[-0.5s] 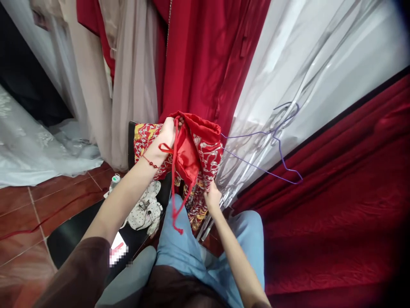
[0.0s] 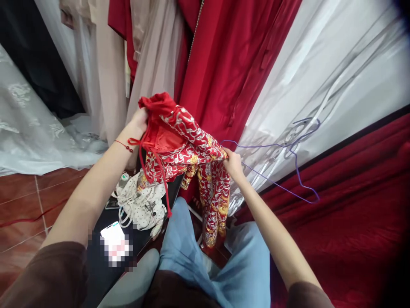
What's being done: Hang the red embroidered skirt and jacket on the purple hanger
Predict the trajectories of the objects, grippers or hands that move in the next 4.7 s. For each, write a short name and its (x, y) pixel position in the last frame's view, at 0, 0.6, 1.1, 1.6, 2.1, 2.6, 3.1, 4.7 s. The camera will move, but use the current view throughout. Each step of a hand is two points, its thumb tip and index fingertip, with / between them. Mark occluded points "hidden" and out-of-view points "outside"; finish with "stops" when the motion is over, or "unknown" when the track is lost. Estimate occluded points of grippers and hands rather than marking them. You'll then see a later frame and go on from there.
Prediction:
red embroidered skirt: (192, 154) (153, 158) (159, 159) (161, 157) (154, 153) (151, 151) (169, 164) (254, 212)
left hand: (157, 101)/(159, 104) (95, 168)/(99, 166) (109, 176)/(113, 174) (165, 175)/(159, 185) (141, 155)/(138, 163) (102, 143)/(125, 139) (181, 171)/(185, 161) (236, 172)/(241, 164)
right hand: (227, 159)/(221, 148) (182, 156)/(170, 146) (179, 165)/(169, 150) (172, 163)/(169, 150) (174, 154)/(170, 145) (175, 161)/(174, 151) (187, 176)/(188, 148) (301, 218)/(293, 215)

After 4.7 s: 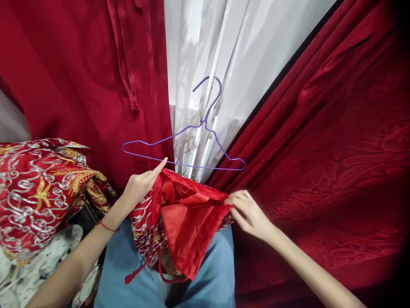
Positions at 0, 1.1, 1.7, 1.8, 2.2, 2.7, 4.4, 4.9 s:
red embroidered skirt: (183, 222) (193, 213) (200, 207) (199, 208) (193, 212) (189, 216) (180, 210) (181, 219)
left hand: (158, 174)/(163, 160) (165, 177)/(170, 169) unknown
right hand: (231, 204)/(224, 203) (268, 192)/(259, 192) (254, 153)/(248, 155) (242, 151)/(240, 153) (227, 164)/(239, 174) (232, 166)/(242, 176) (222, 167)/(229, 169) (234, 170)/(242, 171)

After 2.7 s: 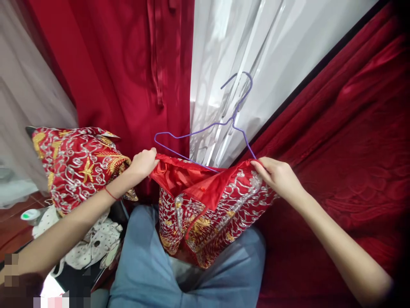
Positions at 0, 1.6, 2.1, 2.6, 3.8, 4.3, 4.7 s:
red embroidered skirt: (205, 207) (196, 202) (198, 208) (201, 215) (195, 217) (190, 215) (188, 214)
left hand: (157, 158)/(154, 156) (147, 130)/(146, 128) (165, 126)/(159, 133) (157, 134)/(162, 138) (181, 144)/(180, 146) (175, 140)/(174, 144) (175, 138)/(173, 143)
right hand: (253, 164)/(263, 175) (242, 164)/(248, 168) (254, 168)/(262, 171) (275, 159)/(277, 175) (198, 161)/(188, 157) (195, 167)/(184, 170) (199, 157)/(192, 158)

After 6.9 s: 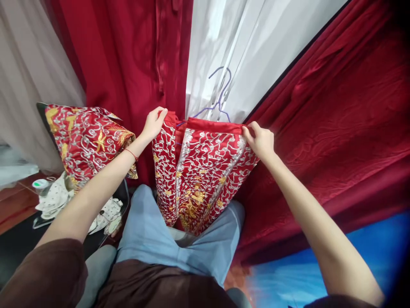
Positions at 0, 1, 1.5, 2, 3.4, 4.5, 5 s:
red embroidered skirt: (199, 173) (195, 174) (195, 174) (196, 173) (195, 175) (193, 167) (192, 167)
left hand: (167, 107)/(166, 115) (172, 115)/(171, 122) (165, 119)/(164, 119) (183, 176)/(171, 175) (180, 162)/(179, 167) (179, 186)/(178, 193) (178, 184)/(183, 197)
right hand: (245, 128)/(246, 129) (178, 122)/(180, 123) (173, 119)/(180, 123) (172, 118)/(180, 121) (173, 119)/(180, 123) (178, 178)/(180, 192) (181, 180)/(179, 188)

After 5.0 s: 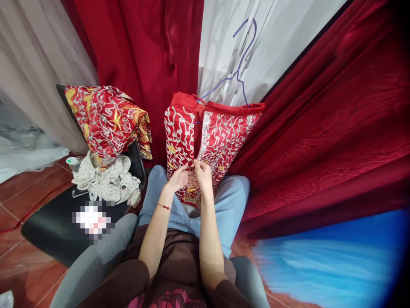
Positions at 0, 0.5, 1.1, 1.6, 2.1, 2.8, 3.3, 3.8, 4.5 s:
red embroidered skirt: (205, 147) (205, 145) (201, 150) (205, 151) (207, 151) (211, 153) (216, 151) (214, 147) (214, 151)
left hand: (191, 164)/(196, 176) (191, 159)/(191, 164) (192, 157)/(192, 159) (178, 131)/(180, 134) (179, 83)/(176, 94) (201, 91)/(194, 101) (194, 133)/(195, 131) (177, 155)/(179, 159) (201, 159)/(201, 160)
right hand: (194, 159)/(192, 168) (191, 156)/(189, 164) (197, 101)/(196, 108) (237, 104)/(245, 94) (265, 117)/(262, 121) (260, 117)/(258, 116) (214, 137)/(211, 137) (197, 141)/(198, 142) (193, 167)/(191, 173)

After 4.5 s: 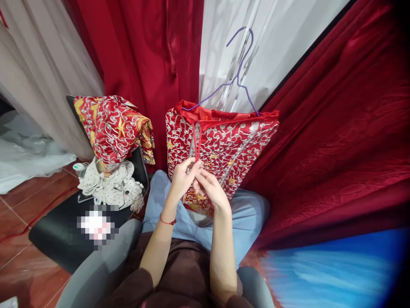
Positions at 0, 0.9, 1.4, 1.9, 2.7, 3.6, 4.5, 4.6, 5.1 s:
left hand: (203, 164)/(203, 165) (196, 160)/(197, 164) (194, 162)/(194, 169) (195, 162)/(195, 169) (192, 160)/(192, 167) (192, 120)/(186, 117) (190, 104)/(188, 112) (192, 104)/(191, 112) (183, 105)/(184, 108)
right hand: (195, 172)/(194, 178) (240, 168)/(236, 175) (192, 130)/(194, 137) (196, 129)/(194, 131) (192, 163)/(189, 154) (210, 132)/(209, 129) (211, 107)/(209, 110) (212, 109)/(211, 110) (201, 125)/(202, 125)

